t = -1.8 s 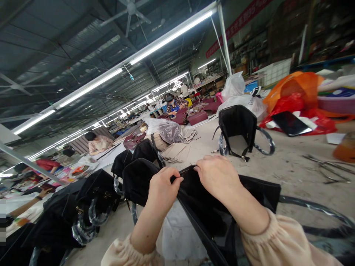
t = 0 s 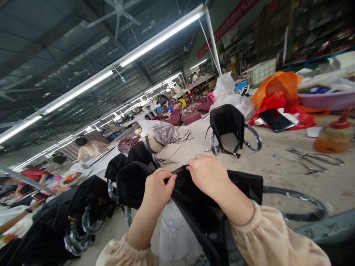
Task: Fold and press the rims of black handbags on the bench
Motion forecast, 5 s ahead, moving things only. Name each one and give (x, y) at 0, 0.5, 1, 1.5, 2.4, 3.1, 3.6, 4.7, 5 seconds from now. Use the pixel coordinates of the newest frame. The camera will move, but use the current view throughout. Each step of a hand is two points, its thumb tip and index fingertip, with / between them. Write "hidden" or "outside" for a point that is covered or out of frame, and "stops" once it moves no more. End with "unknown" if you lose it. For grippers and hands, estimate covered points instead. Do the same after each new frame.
black handbag: (209, 211) (210, 210) (211, 211) (211, 210) (211, 209) (211, 210) (201, 208) (191, 202) (196, 208)
left hand: (173, 176)/(176, 178) (172, 174)/(175, 179) (174, 175)/(178, 173) (176, 175)/(178, 174) (175, 174)/(177, 177) (173, 174)/(176, 177) (165, 183)/(168, 188) (163, 186)/(166, 190) (163, 185)/(166, 190)
right hand: (190, 165)/(193, 170) (189, 165)/(193, 170) (189, 165)/(193, 170) (190, 165)/(193, 170) (189, 165)/(193, 169) (188, 166)/(190, 170) (179, 173)/(182, 179) (179, 175)/(179, 183) (182, 176)/(178, 180)

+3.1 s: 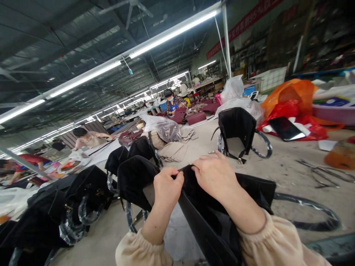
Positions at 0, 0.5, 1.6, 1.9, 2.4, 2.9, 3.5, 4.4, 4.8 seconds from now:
black handbag: (217, 214) (208, 211) (197, 203) (203, 210) (204, 214) (204, 214) (205, 219) (206, 218) (208, 217)
left hand: (179, 172)/(181, 176) (170, 181)/(173, 186) (168, 183)/(171, 188) (168, 182)/(171, 188) (169, 182)/(172, 188) (169, 182)/(171, 187) (167, 186)/(169, 186) (170, 183)/(171, 177) (169, 180)/(172, 176)
right hand: (196, 166)/(197, 170) (186, 172)/(188, 178) (186, 174)/(185, 182) (189, 175)/(184, 179) (182, 175)/(182, 177) (181, 175)/(181, 178) (177, 176)/(178, 180) (181, 174)/(181, 179) (180, 174)/(182, 179)

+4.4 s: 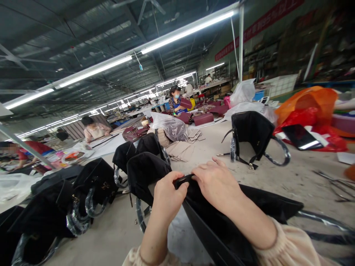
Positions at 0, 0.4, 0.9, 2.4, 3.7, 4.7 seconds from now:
left hand: (185, 183)/(185, 177) (183, 180)/(185, 177) (183, 180)/(186, 177) (176, 185)/(182, 181) (181, 184)/(188, 182) (182, 185)/(175, 192)
right hand: (197, 175)/(196, 181) (196, 175)/(197, 180) (193, 180)/(192, 178) (194, 174)/(195, 179) (187, 177)/(193, 181) (190, 179)/(189, 180)

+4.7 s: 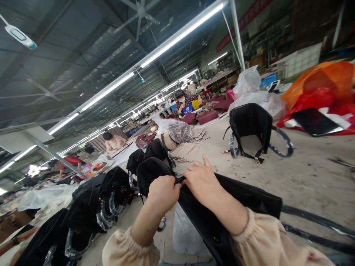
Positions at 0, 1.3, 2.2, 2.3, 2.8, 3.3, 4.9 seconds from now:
black handbag: (222, 219) (220, 215) (220, 213) (219, 211) (219, 202) (222, 202) (221, 210)
left hand: (179, 183)/(174, 191) (177, 180)/(176, 188) (177, 180)/(176, 187) (177, 180)/(176, 186) (178, 178)/(177, 183) (179, 178)/(178, 184) (174, 168)/(173, 185)
right hand: (185, 178)/(185, 179) (185, 177)/(187, 181) (187, 176)/(188, 177) (187, 175)/(188, 178) (187, 175)/(186, 178) (189, 175)/(185, 179) (195, 169)/(197, 173)

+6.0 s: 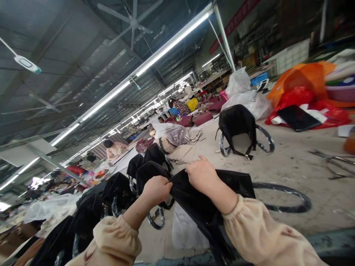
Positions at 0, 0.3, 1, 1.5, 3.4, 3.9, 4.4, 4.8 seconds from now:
black handbag: (210, 207) (210, 206) (209, 206) (208, 206) hidden hidden (209, 243) (201, 233)
left hand: (171, 184)/(167, 195) (179, 179)/(174, 184) (175, 180)/(170, 189) (177, 179)/(171, 187) unknown

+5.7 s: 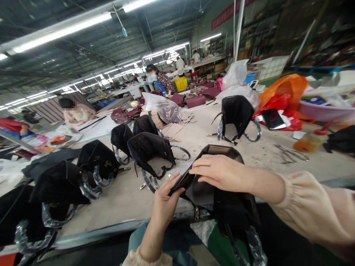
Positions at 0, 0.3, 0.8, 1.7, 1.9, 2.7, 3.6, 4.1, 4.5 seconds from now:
black handbag: (216, 192) (217, 191) (218, 193) (216, 192) (215, 192) (216, 189) (218, 186) stops
left hand: (182, 188)/(183, 176) (184, 187)/(183, 175) (186, 185)/(184, 177) (186, 187)/(186, 177) (186, 187)/(185, 178) (183, 185)/(184, 180) (183, 185)/(185, 184) (186, 180)/(184, 173) (186, 175)/(185, 173)
right hand: (201, 178)/(191, 174) (194, 176)/(193, 176) (194, 181)/(191, 180) (188, 186)/(193, 187) (189, 183)/(192, 184) (187, 179)/(191, 178) (195, 167)/(200, 168) (193, 164)/(197, 166) (195, 163)/(198, 164)

